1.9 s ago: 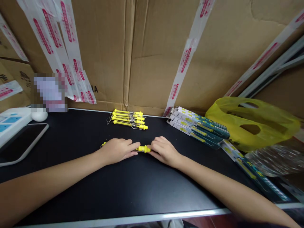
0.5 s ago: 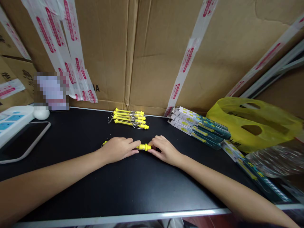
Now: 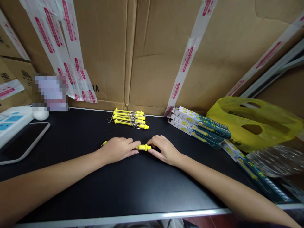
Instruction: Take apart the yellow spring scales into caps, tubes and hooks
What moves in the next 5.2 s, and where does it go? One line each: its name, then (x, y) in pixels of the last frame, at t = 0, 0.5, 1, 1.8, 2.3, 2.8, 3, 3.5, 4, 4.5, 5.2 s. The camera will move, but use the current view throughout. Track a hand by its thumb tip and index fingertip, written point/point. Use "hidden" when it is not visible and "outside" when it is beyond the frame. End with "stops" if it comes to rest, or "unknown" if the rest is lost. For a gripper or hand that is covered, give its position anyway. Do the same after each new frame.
small yellow cap: (150, 148) (150, 148) (150, 148) (150, 148) (150, 148) (150, 148) (150, 149) (151, 148) (150, 147) (152, 147) (156, 144)
right hand: (148, 151)/(148, 147) (149, 150)/(149, 149) (148, 151)/(149, 148) (148, 152)/(149, 149) (147, 151)/(148, 148) (148, 150)/(149, 150) (148, 152)/(150, 149) (148, 151)/(150, 149) (147, 151)/(149, 149) (150, 149)/(151, 148) (152, 144)/(157, 144)

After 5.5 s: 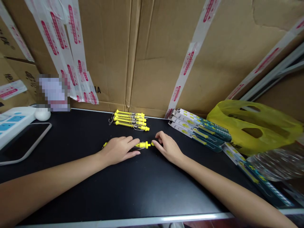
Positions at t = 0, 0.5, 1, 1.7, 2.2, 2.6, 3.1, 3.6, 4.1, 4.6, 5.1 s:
yellow spring scale: (127, 146) (128, 144) (127, 147) (125, 148) (126, 149) (128, 152) (128, 154) (126, 154) (125, 151) stops
left hand: (138, 151)/(138, 143) (138, 146)/(138, 141) (139, 149)/(142, 141) (138, 150)/(138, 145) (139, 152)/(140, 146) (141, 157)/(139, 151) (142, 157)/(137, 155) (143, 157)/(135, 153) (142, 154)/(135, 150) stops
right hand: (153, 141)/(157, 140) (144, 153)/(142, 152) (144, 154)/(143, 156) (144, 156)/(146, 160) (147, 155)/(146, 156) (150, 154)/(142, 151) (149, 155)/(142, 153) (148, 155)/(140, 153) (148, 150)/(141, 149) (146, 151)/(140, 150) (144, 148)/(141, 149)

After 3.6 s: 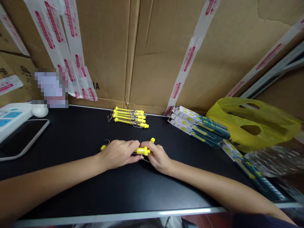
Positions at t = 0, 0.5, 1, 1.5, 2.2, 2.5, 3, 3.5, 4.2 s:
yellow spring scale: (125, 150) (124, 148) (124, 148) (124, 147) (119, 144) (119, 146) (122, 150) stops
left hand: (142, 153)/(135, 150) (141, 150)/(134, 147) (141, 150)/(136, 148) (141, 148)/(136, 145) (136, 145)/(131, 142) (136, 147)/(133, 144) (140, 153)/(135, 147) (145, 152)/(136, 148) (141, 152)/(136, 149)
right hand: (147, 151)/(139, 149) (147, 147)/(140, 146) (145, 147)/(139, 147) (143, 144)/(140, 146) (142, 152)/(143, 146) (138, 154)/(138, 155) (146, 148)/(143, 145) (143, 147)/(140, 147) (142, 148)/(140, 147)

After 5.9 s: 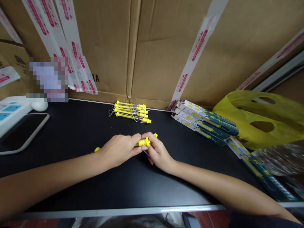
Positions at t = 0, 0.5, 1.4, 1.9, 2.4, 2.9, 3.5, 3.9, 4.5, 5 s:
yellow spring scale: (123, 146) (124, 139) (121, 140) (121, 139) (123, 142) (127, 142) (123, 140) (121, 138) stops
left hand: (142, 148)/(136, 143) (136, 144)/(134, 142) (138, 142)/(135, 139) (139, 140)/(133, 137) (140, 145)/(136, 141) (141, 147)/(141, 141) (142, 142)/(147, 127) (138, 140)/(142, 128) (137, 139)/(137, 137) (137, 139)/(135, 138)
right hand: (143, 143)/(141, 143) (147, 140)/(146, 141) (142, 148)/(145, 144) (143, 145)/(142, 149) (146, 141)/(143, 137) (149, 144)/(141, 145) (146, 138)/(139, 139) (144, 136)/(140, 138) (141, 140)/(139, 141) (143, 141)/(139, 140)

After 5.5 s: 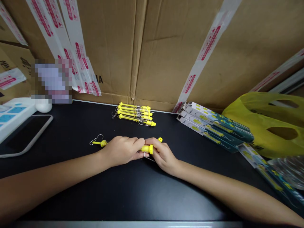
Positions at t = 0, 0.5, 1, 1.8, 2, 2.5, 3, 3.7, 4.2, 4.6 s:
left hand: (146, 152)/(137, 147) (145, 149)/(138, 145) (145, 147)/(140, 143) (139, 141)/(139, 137) (141, 143)/(141, 137) (141, 142)/(140, 137) (143, 149)/(140, 145) (141, 149)/(139, 151) (140, 147)/(139, 150) (140, 151)/(134, 150)
right hand: (150, 147)/(143, 147) (148, 145)/(144, 146) (148, 143)/(145, 143) (146, 147)/(146, 144) (146, 148)/(145, 148) (147, 149)/(146, 151) (158, 145)/(155, 145) (156, 145)/(150, 141) (149, 157)/(151, 154) (148, 157)/(149, 152)

